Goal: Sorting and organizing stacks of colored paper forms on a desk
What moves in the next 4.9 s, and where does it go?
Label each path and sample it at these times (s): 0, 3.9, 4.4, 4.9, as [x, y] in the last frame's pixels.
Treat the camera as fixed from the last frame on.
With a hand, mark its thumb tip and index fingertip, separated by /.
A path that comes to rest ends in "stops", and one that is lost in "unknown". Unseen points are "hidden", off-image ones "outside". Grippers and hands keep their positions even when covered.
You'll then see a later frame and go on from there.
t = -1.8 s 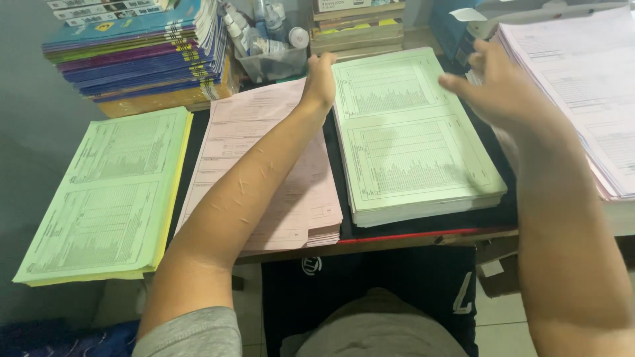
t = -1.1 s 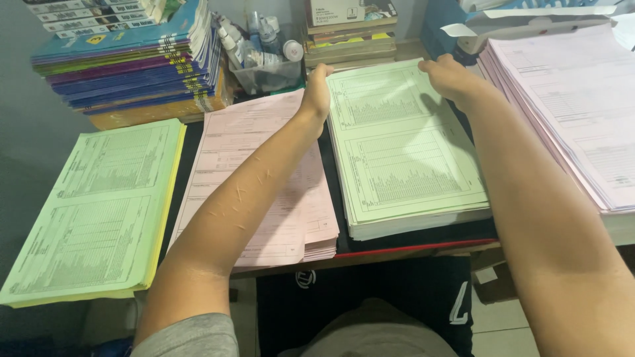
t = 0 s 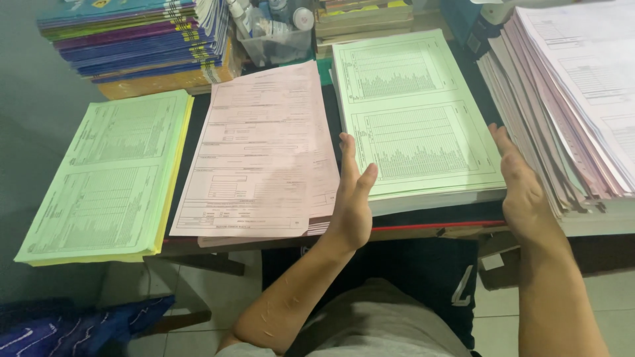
green paper form: [109, 171] [105, 172] [100, 157] [167, 43]
pale pink paper form: [595, 79] [595, 79] [573, 99] [557, 114]
left hand: [371, 167]/[347, 137] [69, 217]/[68, 218] [49, 205]/[55, 224] [182, 159]/[180, 125]

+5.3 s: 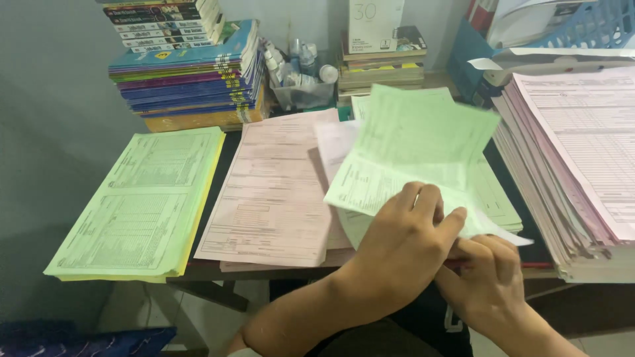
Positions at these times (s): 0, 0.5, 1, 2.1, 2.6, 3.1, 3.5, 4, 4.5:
green paper form: [415, 164] [418, 185] [428, 192] [439, 206] [500, 129] [477, 94] [477, 100] [476, 106] [470, 109]
pale pink paper form: [339, 144] [335, 162] [338, 150] [400, 119] [419, 47] [361, 35] hidden hidden hidden
left hand: [439, 227]/[455, 214] [442, 254]/[439, 212] [312, 181]/[339, 171] [405, 178]/[386, 182] [428, 122]/[437, 95] [406, 73]/[394, 60] [401, 91]/[387, 68] [399, 92]/[393, 92] [389, 90]/[379, 97]
right hand: [441, 249]/[431, 255] [440, 259]/[439, 255] [450, 264]/[451, 264] [420, 297]/[406, 279] [568, 184]/outside [579, 77]/[590, 78] [501, 112]/[595, 93] [514, 123]/[550, 99] [515, 125]/[547, 105]

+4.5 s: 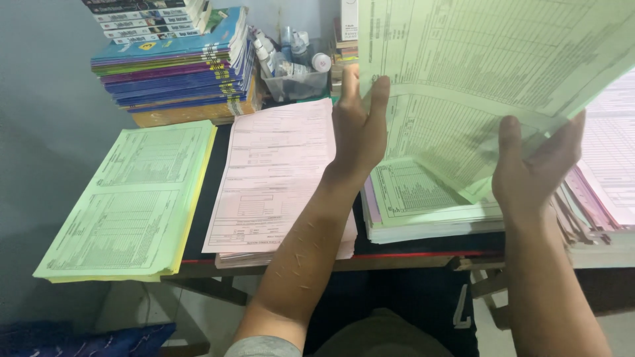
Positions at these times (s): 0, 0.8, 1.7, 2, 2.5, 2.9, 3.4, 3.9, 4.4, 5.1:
green paper form: [466, 99] [428, 138] [421, 141] [427, 143] [423, 140] [420, 140] [420, 140] [425, 144] [426, 143] [433, 141]
left hand: [382, 81]/[372, 87] [376, 117]/[365, 111] [368, 93]/[340, 89] [359, 91]/[337, 85] [351, 81]/[342, 77] [343, 125]/[340, 124] [363, 70]/[353, 68] [363, 80]/[366, 79] [363, 83]/[365, 80] [349, 65]/[343, 71]
right hand: [513, 115]/[546, 94] [486, 112]/[495, 117] [455, 101]/[472, 96] [480, 118]/[506, 99] [467, 222]/[492, 167] [469, 221]/[481, 184] [464, 231]/[496, 162] [467, 225]/[498, 161] [466, 225]/[505, 159] [351, 266]/[327, 241]

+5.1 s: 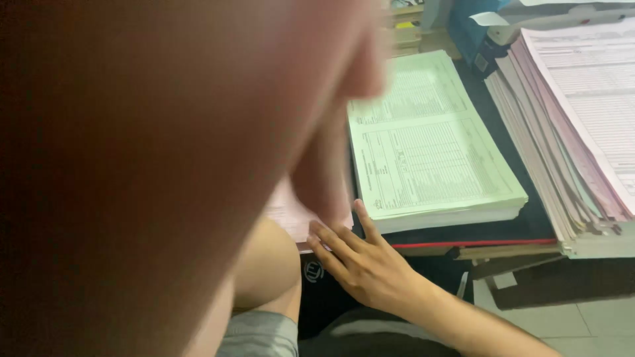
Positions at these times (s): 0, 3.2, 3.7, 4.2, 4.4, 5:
green paper form: hidden [135, 189] [311, 112] [369, 172] [379, 178] [378, 215]
pink paper form: [593, 104] hidden [453, 143] [433, 136] [438, 146] [418, 160]
left hand: [322, 49]/[318, 55] [116, 236]/[105, 237] [336, 179]/[342, 157] [407, 244]/[421, 215] [409, 253]/[421, 241] [294, 179]/[339, 161]

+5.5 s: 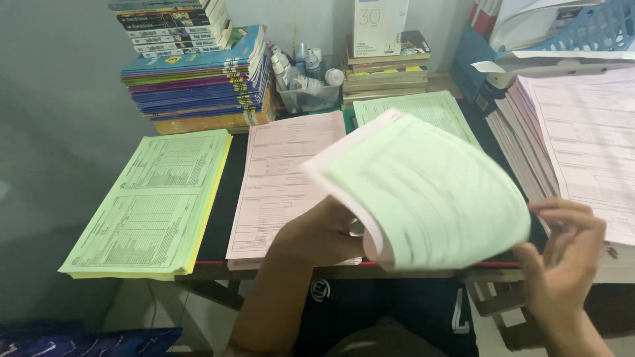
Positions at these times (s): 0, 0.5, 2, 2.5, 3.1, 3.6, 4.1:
green paper form: [427, 193] [505, 124] [511, 102] [495, 103] [428, 126] [426, 150] [428, 152]
pink paper form: [332, 169] [419, 48] hidden hidden hidden hidden hidden
left hand: [388, 250]/[399, 224] [424, 139]/[436, 102] [422, 79]/[406, 67] [414, 84]/[400, 53] [370, 113]/[366, 123] [373, 126]/[353, 122] [380, 110]/[357, 98]
right hand: [513, 245]/[540, 213] [606, 173]/[600, 154] [568, 100]/[587, 104] [576, 101]/[593, 85] [484, 85]/[498, 70] [473, 127]/[484, 113] [465, 114]/[468, 115]

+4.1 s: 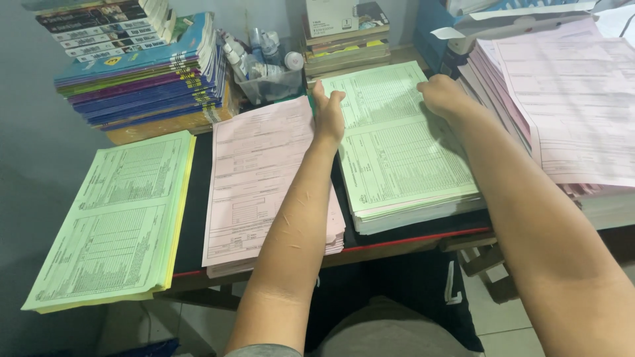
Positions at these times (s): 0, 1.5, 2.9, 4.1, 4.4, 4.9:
green paper form: [113, 211] [113, 211] [113, 211] [113, 211] [113, 211] [136, 209]
left hand: [341, 92]/[318, 82] [334, 88]/[316, 86] [357, 77]/[338, 86] [140, 274]/[86, 270] [129, 270]/[91, 268] [107, 265]/[98, 256]
right hand: [427, 86]/[430, 86] [443, 204]/[460, 161] [434, 204]/[457, 161] [570, 173]/[620, 137] [586, 165]/[594, 144] [565, 204]/[606, 151]

